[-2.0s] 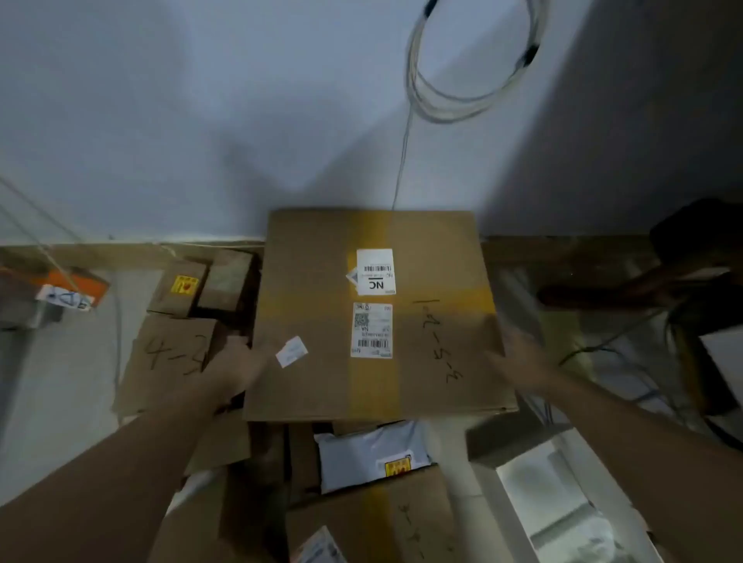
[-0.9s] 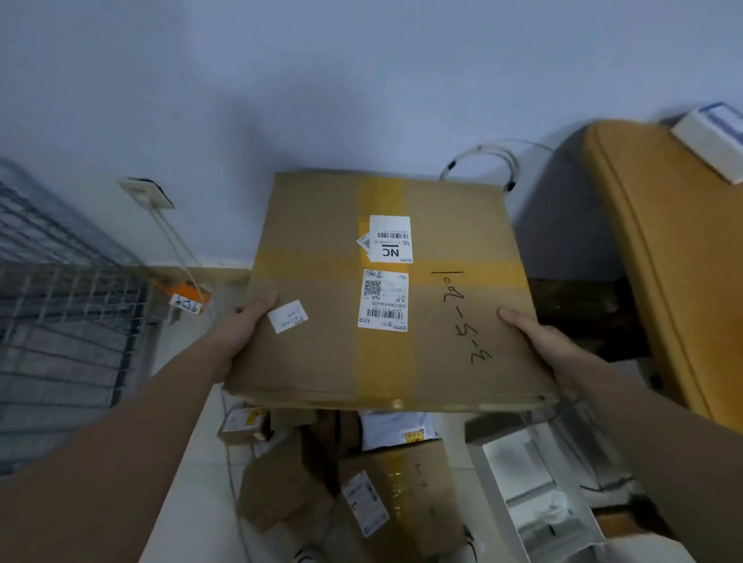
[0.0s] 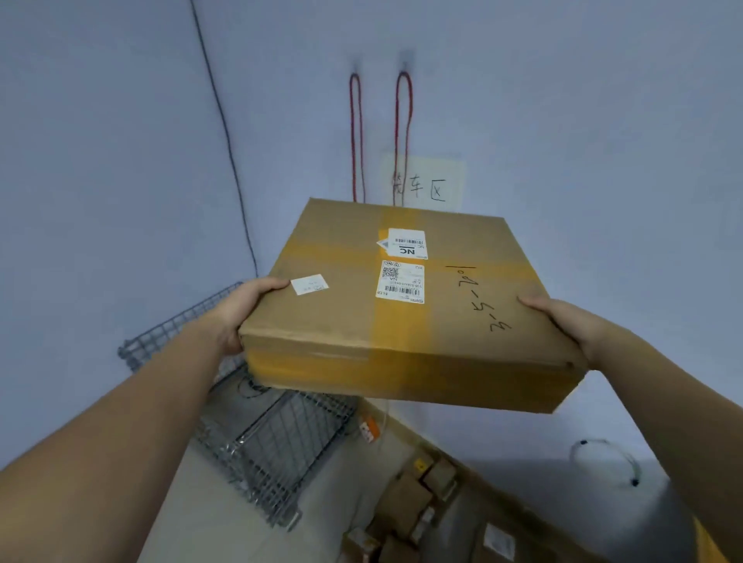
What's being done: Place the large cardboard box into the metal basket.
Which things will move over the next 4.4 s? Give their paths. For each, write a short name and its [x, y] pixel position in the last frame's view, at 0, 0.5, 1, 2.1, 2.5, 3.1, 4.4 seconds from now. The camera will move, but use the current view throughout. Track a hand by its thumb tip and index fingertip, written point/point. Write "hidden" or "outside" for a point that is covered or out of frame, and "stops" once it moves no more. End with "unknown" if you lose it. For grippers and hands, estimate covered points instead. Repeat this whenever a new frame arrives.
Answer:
large cardboard box with crossed yellow tape: [406, 300] [182, 287] [62, 268] [76, 211] [120, 212] [179, 208] [243, 332]
left hand: [288, 283]/[295, 298] outside outside outside [41, 196]/[48, 211] [132, 192]/[139, 206] [210, 323]/[208, 331]
right hand: [520, 295]/[514, 318] [306, 242]/[312, 267] [183, 223]/[197, 247] [142, 188]/[161, 209] [171, 195]/[191, 217] [210, 199]/[232, 221] [250, 353]/[255, 357]

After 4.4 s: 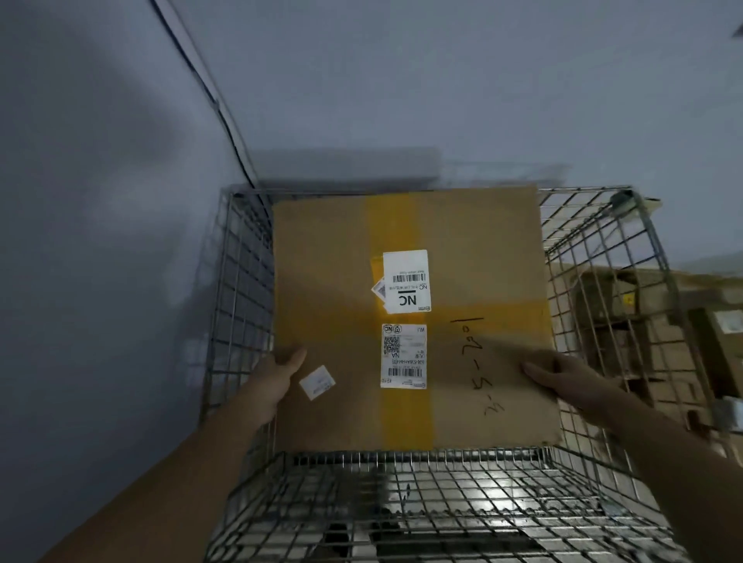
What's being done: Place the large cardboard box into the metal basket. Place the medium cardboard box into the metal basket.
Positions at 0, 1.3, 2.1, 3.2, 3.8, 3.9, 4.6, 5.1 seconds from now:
large cardboard box with crossed yellow tape: [412, 322] [370, 339] [419, 324] stops
left hand: [306, 348]/[300, 358] [300, 360]/[294, 365] [330, 357]/[325, 339] unknown
right hand: [524, 370]/[527, 367] [438, 371]/[441, 365] [425, 337]/[435, 312] unknown

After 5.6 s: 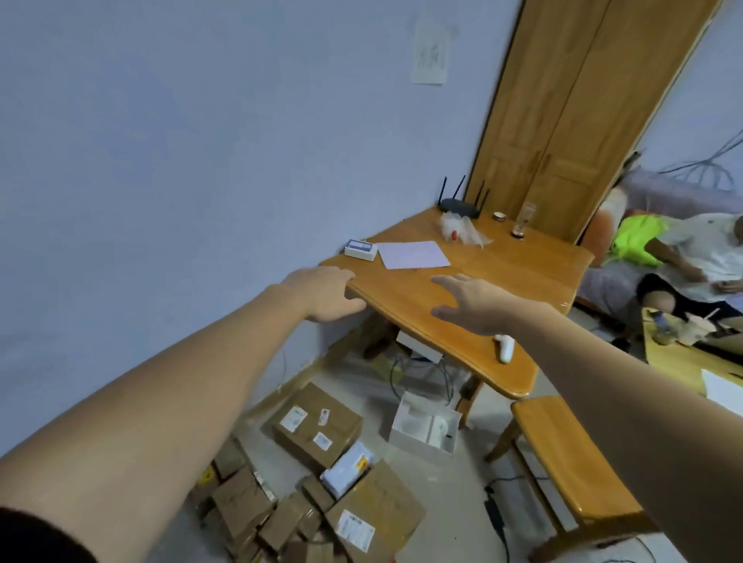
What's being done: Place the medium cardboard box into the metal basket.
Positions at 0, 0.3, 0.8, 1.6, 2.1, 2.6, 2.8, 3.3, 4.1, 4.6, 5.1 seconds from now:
medium cardboard box marked 2-4: [316, 426] [316, 426] [316, 426] [320, 426] [315, 399] [273, 299] [243, 257] [161, 308] hidden hidden hidden
left hand: [366, 299]/[354, 282] [325, 270]/[313, 255] [308, 321]/[289, 320] [316, 436]/[307, 451] [298, 408]/[300, 417] [232, 308]/[245, 314] [206, 262]/[214, 271] [139, 347]/[148, 358] unknown
right hand: [431, 308]/[433, 275] [385, 276]/[384, 253] [347, 310]/[342, 301] [337, 414]/[342, 409] [330, 385]/[336, 391] [309, 279]/[303, 290] [289, 236]/[281, 248] [226, 240]/[202, 261] unknown

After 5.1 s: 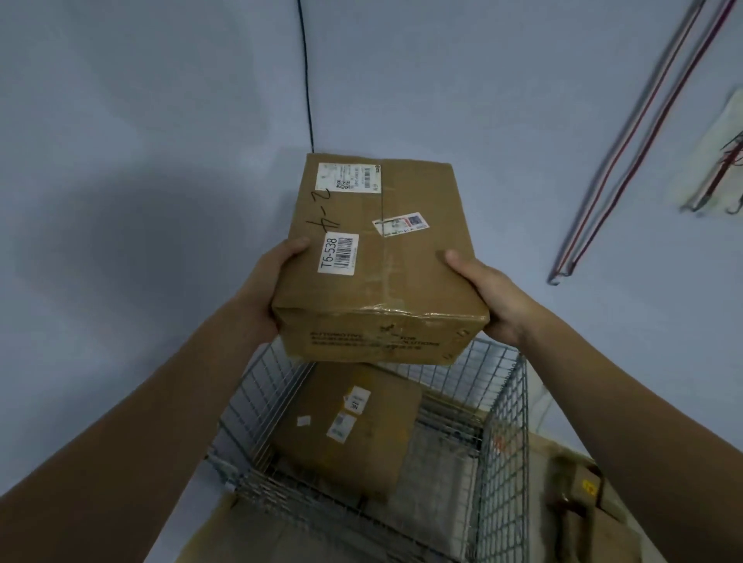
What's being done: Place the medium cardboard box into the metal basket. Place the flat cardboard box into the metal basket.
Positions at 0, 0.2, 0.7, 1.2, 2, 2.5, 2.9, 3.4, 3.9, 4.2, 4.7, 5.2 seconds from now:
medium cardboard box marked 2-4: [381, 258] [388, 273] [444, 388] [448, 422] [442, 439] [444, 433] [445, 441] stops
left hand: [311, 244]/[328, 253] [332, 256]/[344, 265] [409, 373]/[397, 378] [420, 420]/[410, 417] [417, 433]/[412, 440] [421, 430]/[415, 426] [428, 356]/[426, 342] [500, 257]/[513, 220] outside outside outside outside
right hand: [443, 255]/[434, 263] [436, 291]/[441, 293] [467, 412]/[483, 412] [469, 445]/[496, 436] [457, 466]/[487, 456] [460, 455]/[472, 440] [471, 365]/[481, 351] [558, 267]/[592, 233] outside unknown

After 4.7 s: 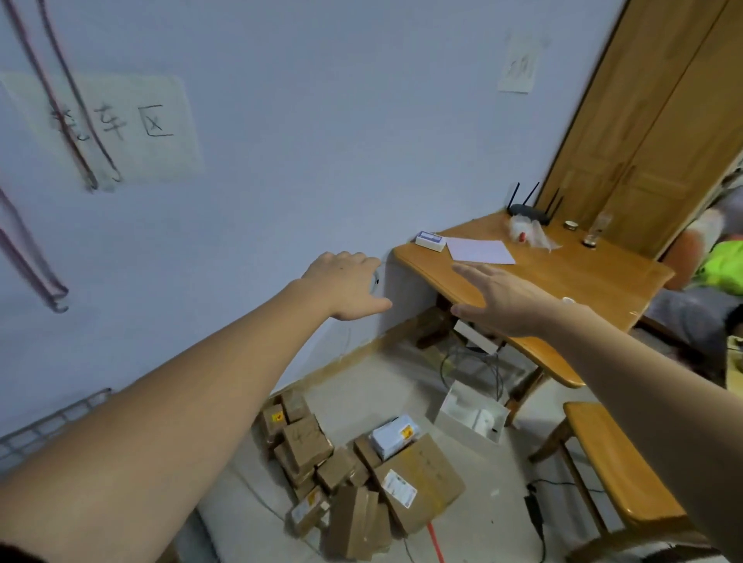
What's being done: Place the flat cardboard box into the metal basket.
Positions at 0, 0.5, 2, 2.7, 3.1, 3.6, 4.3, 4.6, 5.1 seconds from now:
flat cardboard box marked 3-4-3011: [419, 482] [419, 482] [419, 475] [410, 326] [345, 232] [73, 399] outside outside outside
left hand: [392, 299]/[377, 265] [421, 287]/[407, 267] [389, 481]/[387, 501] [368, 328]/[378, 343] [269, 220]/[284, 253] unknown
right hand: [451, 307]/[453, 263] [471, 296]/[468, 273] [430, 452]/[433, 463] [424, 304]/[424, 319] [371, 203]/[360, 224] [125, 242]/[122, 290] outside outside [19, 538]/[41, 534]

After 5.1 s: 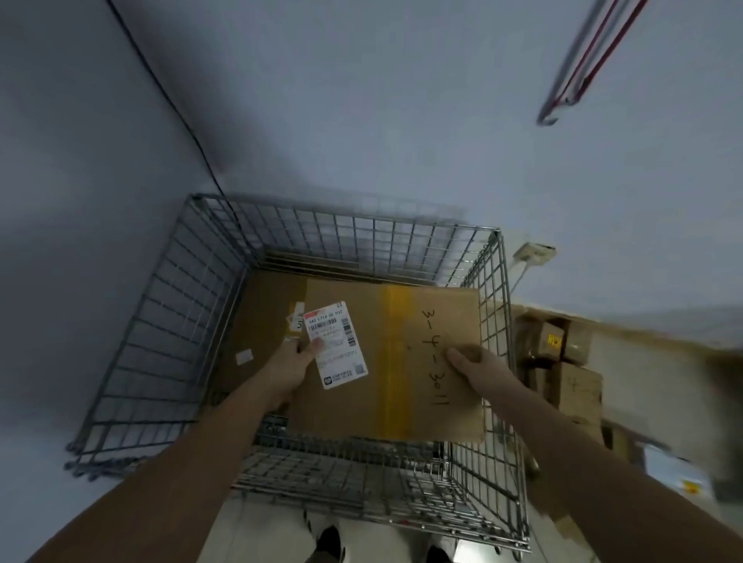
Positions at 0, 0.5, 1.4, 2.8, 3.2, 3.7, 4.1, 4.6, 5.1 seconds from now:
flat cardboard box marked 3-4-3011: [389, 361] [404, 439] [405, 427] [405, 426] [405, 426] [403, 427] stops
left hand: [322, 338]/[326, 348] [356, 422]/[353, 428] [362, 419]/[356, 425] [373, 405]/[369, 422] [375, 413]/[369, 426] [370, 400]/[371, 423] [370, 402]/[370, 426] [372, 403]/[372, 425] [370, 403]/[367, 430]
right hand: [445, 349]/[452, 354] [445, 439]/[464, 444] [436, 423]/[444, 445] [414, 445]/[439, 409] [418, 439]/[439, 412] [415, 416]/[440, 387] [414, 419]/[439, 390] [416, 420]/[439, 393] [417, 433]/[436, 407]

